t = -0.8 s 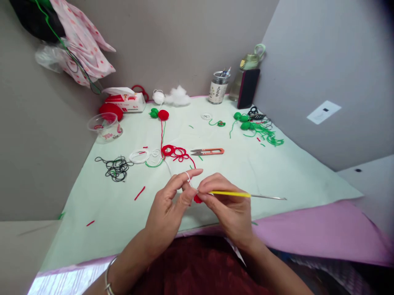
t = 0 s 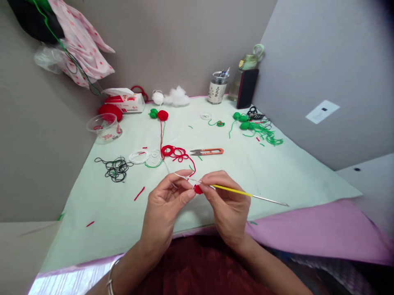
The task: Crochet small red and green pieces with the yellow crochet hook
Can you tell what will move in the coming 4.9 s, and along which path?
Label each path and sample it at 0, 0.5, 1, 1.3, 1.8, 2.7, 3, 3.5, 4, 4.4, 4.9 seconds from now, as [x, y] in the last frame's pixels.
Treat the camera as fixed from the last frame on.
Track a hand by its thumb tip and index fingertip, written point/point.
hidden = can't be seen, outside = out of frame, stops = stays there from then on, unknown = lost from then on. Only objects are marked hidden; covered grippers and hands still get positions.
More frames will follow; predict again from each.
yellow crochet hook: [234, 191] [232, 199] [229, 187] [233, 179] [244, 187] [249, 192] [249, 202] [250, 212] [253, 207] [253, 214] [249, 224]
small red and white crochet piece: [198, 188] [198, 188] [196, 187] [194, 190] [193, 195] stops
right hand: [199, 183]/[201, 184] [200, 184]/[198, 184] [204, 181]/[196, 181] [210, 178]/[198, 180] [219, 187]/[206, 188] [221, 192]/[208, 191] [217, 199]/[203, 198] [219, 201]/[203, 198] [221, 201]/[204, 198] [218, 203]/[202, 200] [213, 206]/[197, 200]

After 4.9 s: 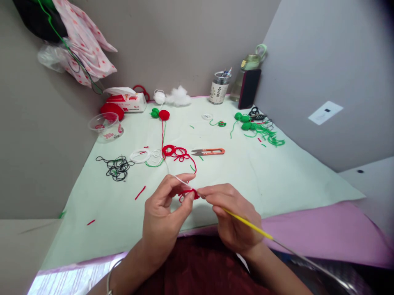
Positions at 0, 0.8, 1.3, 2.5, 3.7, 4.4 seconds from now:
yellow crochet hook: [251, 225] [251, 201] [227, 222] [245, 186] [230, 195] [231, 189]
left hand: [194, 192]/[194, 179] [194, 185]/[190, 168] [199, 186]/[194, 167] [196, 183]/[192, 171] [198, 187]/[197, 171] [193, 182]/[188, 170]
right hand: [214, 207]/[199, 200] [222, 195]/[210, 192] [201, 197]/[191, 192] [221, 184]/[213, 186] [200, 187]/[202, 189] [199, 186]/[203, 185]

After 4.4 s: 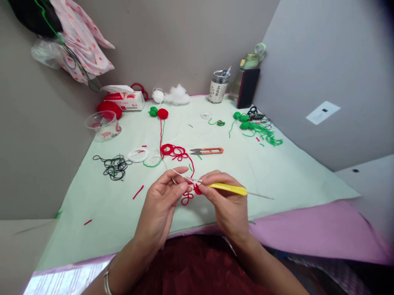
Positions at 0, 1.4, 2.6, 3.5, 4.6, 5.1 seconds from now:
yellow crochet hook: [230, 188] [239, 183] [243, 186] [228, 191] [245, 178] [264, 181]
small red and white crochet piece: [197, 188] [191, 192] [191, 195] [194, 193] [216, 192] [237, 194]
white yarn strand: [176, 172] [177, 172] [178, 174] [180, 174] [181, 181] [209, 188]
left hand: [192, 181]/[187, 169] [193, 184]/[188, 165] [193, 184]/[192, 172] [199, 189]/[195, 171] [173, 164]/[184, 159] [201, 168]/[207, 164]
right hand: [198, 185]/[202, 184] [215, 177]/[203, 179] [216, 182]/[203, 188] [195, 191]/[195, 193] [218, 184]/[226, 185] [238, 186]/[247, 189]

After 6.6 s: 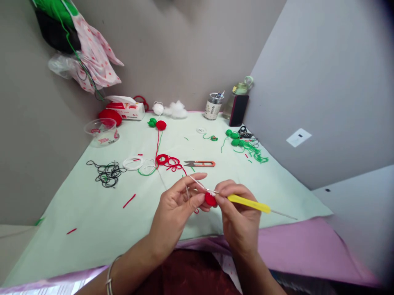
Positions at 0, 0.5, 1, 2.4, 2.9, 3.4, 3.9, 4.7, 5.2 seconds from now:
yellow crochet hook: [249, 203] [240, 208] [237, 203] [250, 201] [251, 210] [245, 229] [245, 220] [233, 224] [232, 213]
small red and white crochet piece: [211, 199] [204, 197] [204, 201] [200, 201] [198, 202] [194, 199] [197, 198] [196, 199] [197, 196]
white yarn strand: [193, 179] [187, 178] [189, 180] [186, 182] [186, 183] [183, 180] stops
left hand: [209, 191]/[207, 176] [206, 191]/[202, 176] [210, 201]/[204, 178] [199, 193]/[200, 182] [198, 194]/[200, 184] [199, 197]/[194, 176] [201, 198]/[194, 178] stops
right hand: [214, 194]/[221, 197] [211, 198]/[208, 197] [210, 195]/[207, 195] [226, 197]/[216, 200] [220, 202]/[211, 204] [214, 210]/[203, 207] [212, 202]/[204, 202] [209, 204]/[199, 200] [207, 200]/[198, 195]

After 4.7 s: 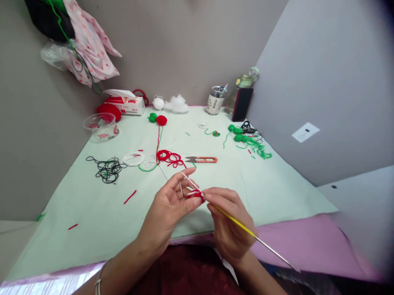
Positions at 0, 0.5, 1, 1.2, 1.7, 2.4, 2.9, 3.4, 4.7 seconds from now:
yellow crochet hook: [238, 222] [237, 210] [237, 208] [228, 197] [212, 188] [208, 196] [205, 235] [193, 249] [195, 229]
small red and white crochet piece: [198, 196] [199, 192] [188, 190] [180, 190] [178, 206] [168, 203] [165, 200] [166, 202] [168, 198]
white yarn strand: [185, 175] [184, 175] [170, 171] [168, 169] [169, 179] [148, 179] [143, 182] [152, 180] [166, 185]
left hand: [205, 195]/[195, 169] [206, 194]/[195, 171] [183, 181]/[183, 168] [178, 179]/[180, 167] [181, 192]/[182, 179] [164, 192]/[164, 180] [161, 193]/[158, 172] [169, 198]/[168, 174] [173, 192]/[180, 177]
right hand: [212, 201]/[202, 197] [209, 197]/[201, 192] [209, 196]/[197, 197] [205, 191]/[194, 192] [193, 195]/[184, 201] [182, 196]/[170, 204] [179, 207]/[162, 205] [176, 218]/[162, 206] [178, 204]/[166, 197]

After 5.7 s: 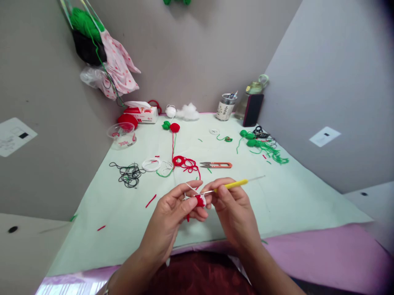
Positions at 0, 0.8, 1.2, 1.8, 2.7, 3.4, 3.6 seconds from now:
yellow crochet hook: [234, 184] [221, 248] [243, 204] [234, 197] [235, 202] [238, 184] [241, 184]
left hand: [204, 194]/[204, 183] [205, 198]/[200, 178] [207, 198]/[198, 175] [207, 199]/[200, 180] stops
right hand: [219, 185]/[212, 188] [208, 213]/[193, 207] [213, 198]/[204, 198] [209, 194]/[201, 196] [209, 196]/[204, 195] [226, 183]/[217, 192] [229, 186]/[219, 197]

